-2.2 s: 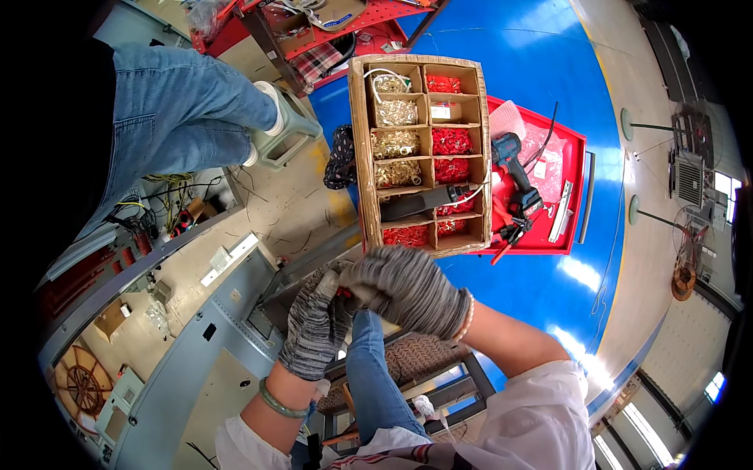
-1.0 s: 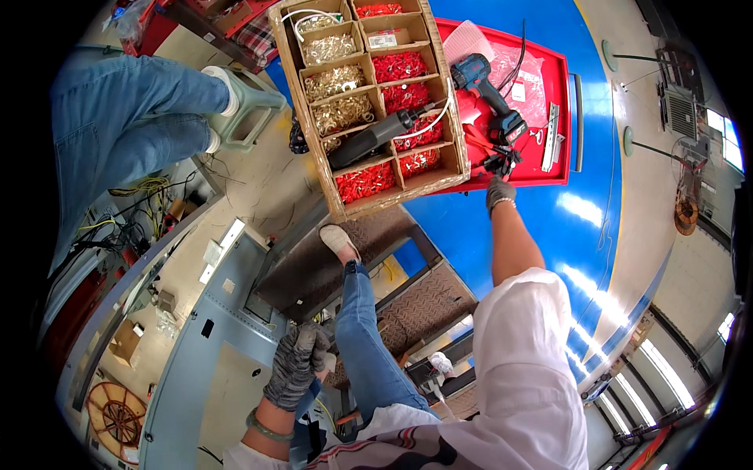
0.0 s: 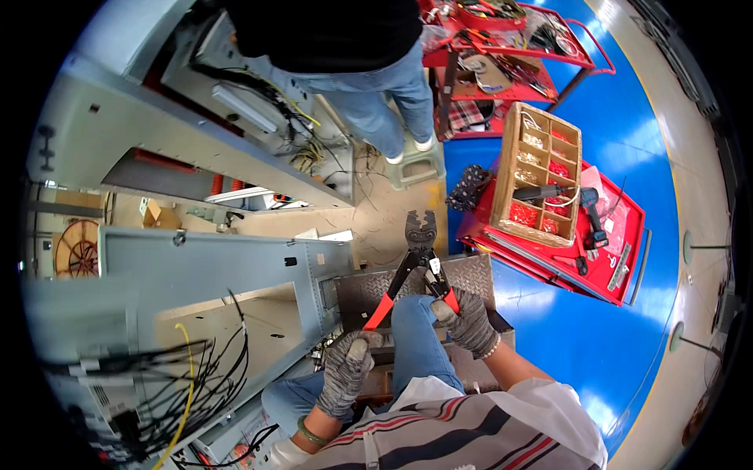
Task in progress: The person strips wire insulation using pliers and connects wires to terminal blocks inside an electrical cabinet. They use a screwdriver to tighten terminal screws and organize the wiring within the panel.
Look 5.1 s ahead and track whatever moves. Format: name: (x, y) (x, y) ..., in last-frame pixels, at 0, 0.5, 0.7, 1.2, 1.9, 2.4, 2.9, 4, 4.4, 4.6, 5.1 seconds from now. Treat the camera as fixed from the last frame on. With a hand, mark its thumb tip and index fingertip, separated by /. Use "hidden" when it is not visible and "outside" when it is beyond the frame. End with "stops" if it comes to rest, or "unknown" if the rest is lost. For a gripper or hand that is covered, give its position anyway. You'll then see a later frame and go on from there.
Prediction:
black crimping pliers with red handles: (419, 256) (351, 354) (342, 376) (298, 444) (263, 432) (250, 419) (254, 428) hidden hidden hidden hidden
handful of red crimp terminals: hidden hidden hidden (298, 429) (276, 441) (292, 428) hidden outside outside stops
red insulated crimp terminal: hidden hidden hidden hidden hidden (286, 429) hidden outside outside stops
left hand: (361, 340)/(372, 340) (337, 401)/(339, 390) (338, 417)/(343, 403) (276, 426)/(283, 405) (258, 441)/(255, 418) (288, 429)/(278, 413) (272, 441)/(277, 432) outside/(146, 468) outside stops
right hand: (433, 305)/(442, 309) (387, 388)/(397, 378) (382, 417)/(372, 398) (307, 444)/(299, 437) (286, 439)/(274, 434) (283, 438)/(284, 432) (280, 438)/(271, 428) unknown

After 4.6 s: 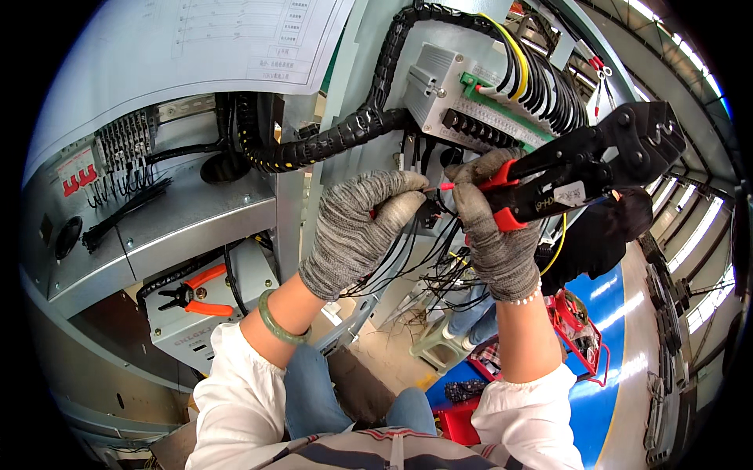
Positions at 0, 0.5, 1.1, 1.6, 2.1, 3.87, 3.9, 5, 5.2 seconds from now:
black crimping pliers with red handles: (576, 174) (571, 179) (553, 171) (516, 136) (476, 196) (468, 190) (468, 190) (498, 193) (494, 306)
handful of red crimp terminals: (373, 213) (374, 214) (376, 211) (378, 209) (369, 191) (362, 190) (363, 189) (357, 201) (370, 286)
red insulated crimp terminal: (447, 187) (442, 186) (432, 191) (430, 188) (417, 171) (414, 158) (415, 158) (404, 174) (404, 199)
black wire with white sleeve: (428, 190) (427, 190) hidden hidden hidden hidden hidden (399, 155) (398, 164)
left hand: (415, 200)/(418, 182) (415, 200)/(420, 185) (422, 201)/(422, 179) (422, 199)/(425, 179) (413, 187)/(418, 167) (405, 176)/(410, 159) (405, 176)/(410, 159) (399, 182)/(402, 169) (339, 219)/(360, 204)
right hand: (459, 190)/(468, 176) (456, 191)/(461, 183) (447, 199)/(454, 183) (465, 227)/(485, 155) (508, 254)/(520, 183) (518, 249)/(513, 173) (517, 250)/(513, 172) (534, 248)/(541, 177) (524, 303)/(527, 258)

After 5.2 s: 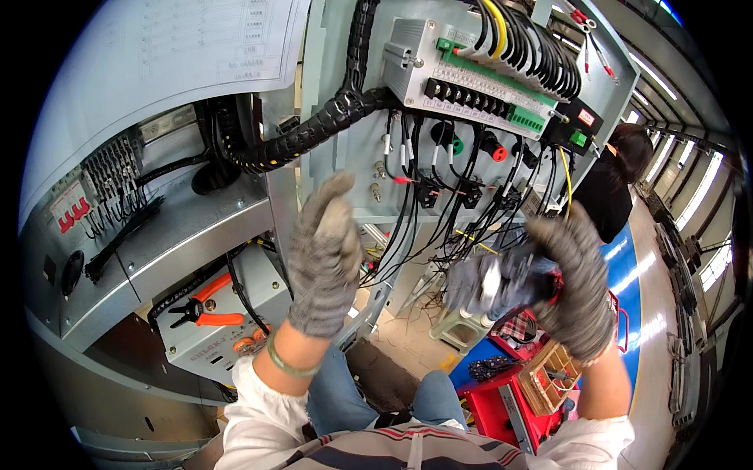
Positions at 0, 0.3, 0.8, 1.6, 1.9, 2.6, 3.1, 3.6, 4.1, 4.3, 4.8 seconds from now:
black crimping pliers with red handles: (506, 282) (459, 341) (430, 332) (424, 328) (443, 320) (454, 310) (576, 235) (574, 177) (560, 157) (554, 149) (549, 157)
handful of red crimp terminals: (375, 276) (398, 346) (407, 344) (411, 342) (411, 353) (382, 299) (347, 227) hidden hidden hidden hidden
red insulated crimp terminal: hidden hidden hidden hidden (424, 339) (426, 344) (489, 259) (470, 179) (456, 169) (450, 168) (444, 163)
black wire with white sleeve: (404, 153) (404, 153) (404, 153) (404, 153) (404, 153) (404, 153) (404, 153) (447, 186) stops
left hand: (332, 212)/(352, 192) (388, 320)/(409, 317) (383, 322)/(413, 310) (398, 322)/(417, 308) (407, 330)/(422, 325) (419, 332)/(422, 341) (395, 214)/(384, 185) (429, 192)/(428, 172) (428, 187)/(427, 167) (432, 185)/(427, 165) (435, 182)/(430, 160)
right hand: (537, 276)/(534, 228) (452, 356)/(455, 329) (417, 358)/(424, 340) (417, 352)/(426, 337) (424, 344)/(436, 334) (437, 339)/(442, 326) (496, 254)/(509, 242) (483, 177)/(489, 166) (470, 166)/(477, 156) (462, 169)/(469, 151) (458, 174)/(472, 134)

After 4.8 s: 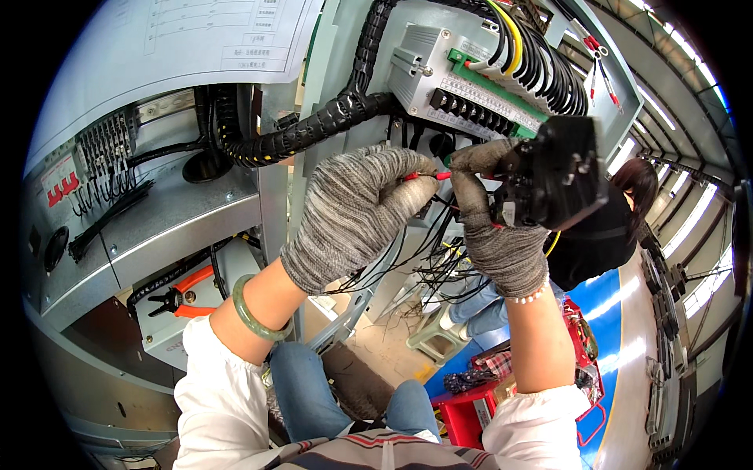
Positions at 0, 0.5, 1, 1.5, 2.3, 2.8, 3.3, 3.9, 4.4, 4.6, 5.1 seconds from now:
black crimping pliers with red handles: (547, 179) (507, 137) (482, 182) (471, 183) (467, 185) (463, 178) (465, 188) (462, 184) (495, 187) (560, 260) (458, 300)
handful of red crimp terminals: hidden hidden (362, 176) (362, 178) (362, 181) hidden hidden hidden (349, 191) (337, 235) (375, 324)
red insulated crimp terminal: (442, 175) (442, 174) (421, 158) (422, 154) (428, 154) (423, 152) (423, 149) (420, 153) (411, 167) (429, 195) (429, 195)
black wire with white sleeve: (439, 197) (439, 196) hidden hidden hidden hidden hidden hidden hidden (400, 159) (400, 159)
left hand: (432, 193)/(428, 171) (430, 186)/(433, 166) (416, 171)/(421, 153) (413, 174)/(415, 150) (421, 172)/(419, 146) (411, 177)/(410, 150) (412, 174)/(414, 152) (410, 175)/(410, 153) (404, 180)/(401, 159) (386, 224)/(383, 183) (424, 359)/(421, 355)
right hand: (455, 188)/(473, 148) (463, 186)/(474, 145) (513, 229)/(517, 172) (511, 229)/(512, 166) (505, 234)/(500, 174) (492, 219)/(496, 168) (505, 240)/(500, 185) (496, 226)/(496, 177) (505, 247)/(517, 180) (519, 315)/(520, 238) (433, 376)/(422, 333)

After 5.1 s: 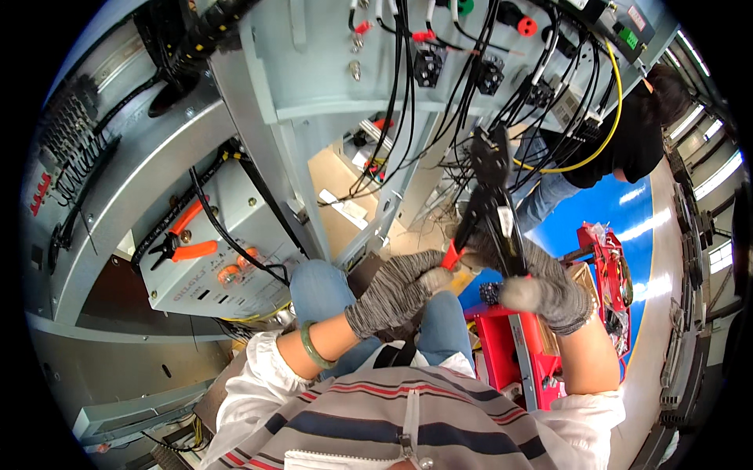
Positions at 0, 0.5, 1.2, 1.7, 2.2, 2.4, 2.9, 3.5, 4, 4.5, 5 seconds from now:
black crimping pliers with red handles: (491, 200) (534, 217) (434, 236) (463, 231) (489, 225) (474, 229) (583, 174) (684, 86) (624, 4) outside outside
handful of red crimp terminals: (384, 232) (418, 280) (418, 271) hidden hidden hidden hidden hidden (382, 37) stops
red insulated crimp terminal: (424, 35) (424, 35) (424, 35) (424, 35) (424, 35) (424, 35) (424, 35) (404, 48) (420, 38) (425, 37) (437, 38)
red insulated crimp terminal: hidden hidden hidden hidden (440, 260) (442, 264) (502, 197) (539, 51) (475, 10) (466, 11) (450, 21)
left hand: (451, 275)/(448, 269) (415, 251)/(439, 254) (399, 245)/(434, 239) (434, 259)/(445, 268) (430, 256)/(437, 262) (428, 263)/(434, 263) (369, 95)/(354, 53) (424, 47)/(414, 31) (434, 44)/(416, 26) (429, 52)/(418, 29) (438, 48)/(426, 23)
right hand: (460, 299)/(447, 241) (483, 265)/(491, 231) (426, 276)/(442, 255) (453, 263)/(463, 246) (458, 266)/(465, 243) (451, 262)/(463, 242) (513, 205)/(529, 178) (546, 59)/(571, 46) (492, 25)/(508, 3) (487, 24)/outside (474, 32)/(482, 3)

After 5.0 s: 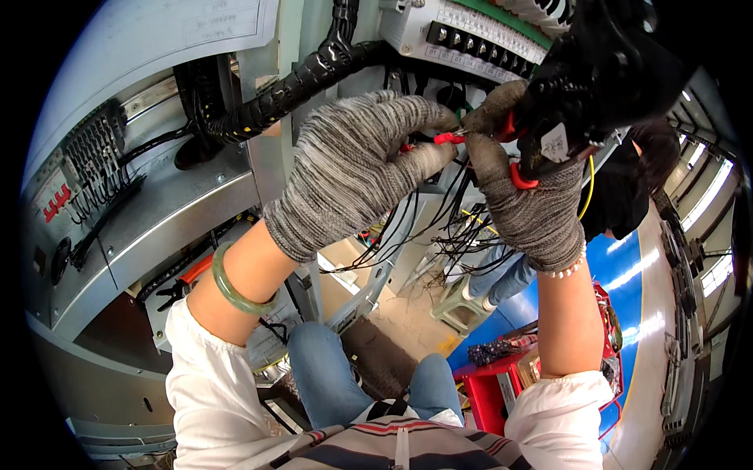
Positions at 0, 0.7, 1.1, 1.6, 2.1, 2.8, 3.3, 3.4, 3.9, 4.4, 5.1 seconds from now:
black crimping pliers with red handles: (582, 100) (509, 150) (490, 157) (488, 151) (488, 152) (486, 146) (482, 147) (478, 150) (588, 173) (473, 284) (446, 317)
handful of red crimp terminals: (406, 148) hidden hidden hidden hidden hidden hidden hidden hidden hidden (411, 337)
red insulated crimp terminal: (442, 139) (415, 113) (412, 119) (412, 115) (415, 119) (411, 115) (411, 120) (412, 120) (429, 147) (429, 147) hidden
red insulated crimp terminal: (458, 140) (446, 116) (445, 121) (448, 118) (448, 122) (436, 110) (433, 117) (429, 113) (448, 153) (448, 153) hidden
left hand: (446, 160)/(438, 133) (442, 138)/(439, 107) (437, 142)/(437, 113) (439, 143)/(439, 109) (440, 148)/(439, 113) (424, 140)/(421, 107) (424, 143)/(418, 112) (426, 138)/(418, 110) (414, 172)/(406, 125) (437, 341)/(440, 322) (383, 313)/(421, 311)
right hand: (474, 145)/(483, 119) (541, 210)/(546, 140) (530, 213)/(537, 139) (510, 203)/(528, 139) (517, 201)/(523, 134) (522, 206)/(524, 132) (521, 200)/(520, 136) (519, 208)/(516, 153) (553, 257)/(563, 169) (470, 374)/(446, 308) (431, 341)/(444, 325)

